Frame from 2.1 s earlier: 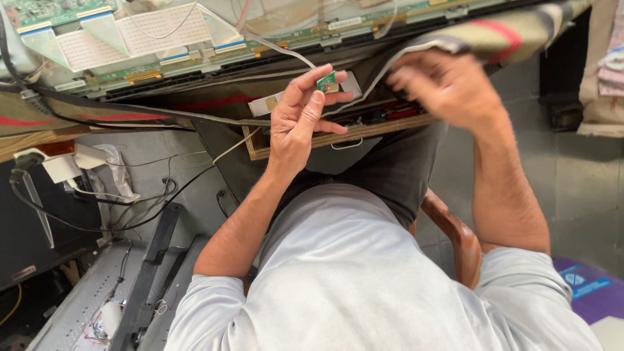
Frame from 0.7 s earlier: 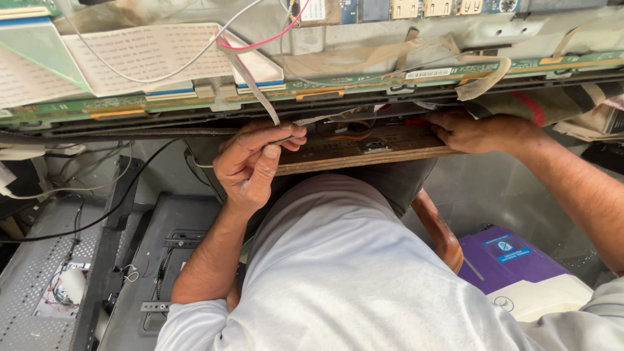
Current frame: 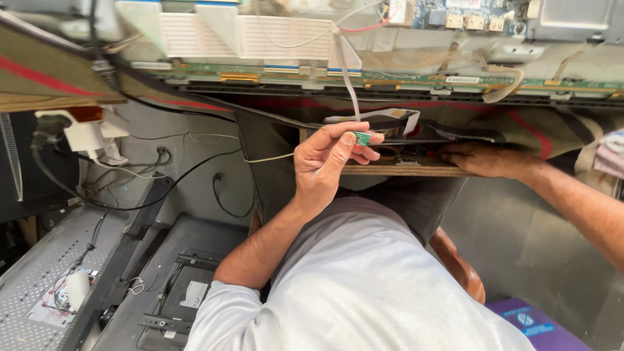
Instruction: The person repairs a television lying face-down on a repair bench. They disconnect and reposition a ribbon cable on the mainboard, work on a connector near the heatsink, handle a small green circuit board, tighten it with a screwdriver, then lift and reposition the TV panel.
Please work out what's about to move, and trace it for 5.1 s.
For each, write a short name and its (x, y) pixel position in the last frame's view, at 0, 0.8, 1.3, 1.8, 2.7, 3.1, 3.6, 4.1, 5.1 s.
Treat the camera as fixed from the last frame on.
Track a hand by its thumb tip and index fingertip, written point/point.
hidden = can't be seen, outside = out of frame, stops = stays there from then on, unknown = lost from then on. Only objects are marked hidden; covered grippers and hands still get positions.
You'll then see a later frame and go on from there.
small green circuit board: (361, 138) (362, 142) (363, 143) (376, 114) (376, 105) (380, 101) (397, 107) (399, 129) (399, 123)
red-handled screwdriver: hidden hidden hidden hidden hidden hidden (463, 136) (475, 89) (458, 88)
left hand: (348, 138)/(363, 126) (347, 141)/(366, 127) (346, 140)/(368, 124) (349, 117)/(379, 88) (350, 107)/(381, 78) (371, 118)/(384, 74) (387, 124)/(403, 82) (390, 145)/(402, 96) (397, 147)/(403, 92)
right hand: (459, 162)/(441, 154) (438, 151)/(442, 146) (439, 150)/(438, 152) (424, 152)/(413, 148) (391, 147)/(391, 135) (395, 143)/(399, 152) (465, 134)/(472, 130) (518, 95)/(506, 84) (495, 65)/(470, 57)

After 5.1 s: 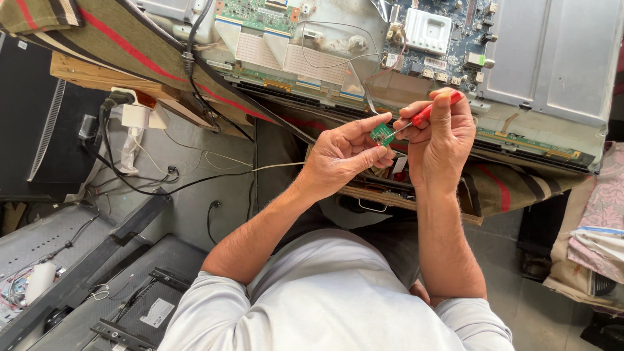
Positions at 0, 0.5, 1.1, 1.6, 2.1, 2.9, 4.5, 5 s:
small green circuit board: (382, 135) (382, 137) (377, 136) (376, 132) (377, 134) (379, 134) (355, 139) (355, 139)
television with exposed circuit boards: (369, 31) (369, 31) (369, 31) (369, 31) (369, 31) (369, 31) (359, 16) (366, 16)
olive cloth with red stripes: (293, 117) (293, 117) (293, 117) (293, 117) (293, 117) (293, 117) (293, 117) (285, 91)
left hand: (379, 152)/(387, 114) (378, 153)/(386, 117) (375, 150)/(383, 117) (372, 146)/(379, 114) (373, 149)/(383, 116) (376, 148)/(386, 115) outside (24, 17)/(20, 12)
right hand: (448, 98)/(434, 96) (438, 100)/(427, 101) (430, 101)/(426, 96) (439, 102)/(452, 78) (432, 101)/(442, 82) (428, 107)/(440, 91) outside unknown

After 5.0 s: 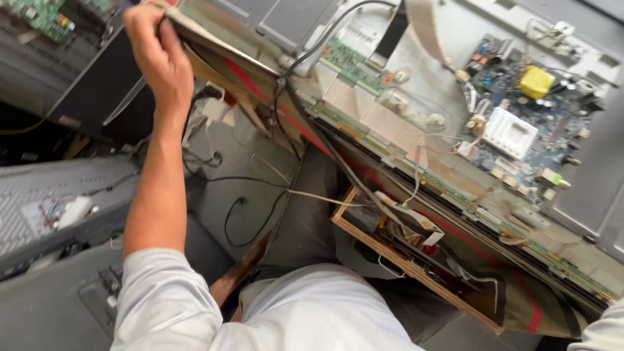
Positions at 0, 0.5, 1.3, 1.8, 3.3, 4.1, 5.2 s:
television with exposed circuit boards: (447, 104) (452, 105) (452, 105) (430, 106) (415, 86) (415, 88) (435, 69)
olive cloth with red stripes: (351, 158) (343, 159) (343, 176) stops
left hand: (164, 23)/(164, 20) (156, 98)/(155, 98) (183, 91)/(159, 61) (226, 76)/(208, 27) (195, 69)/(219, 11) (217, 78)/(239, 35) (225, 47)/(275, 13)

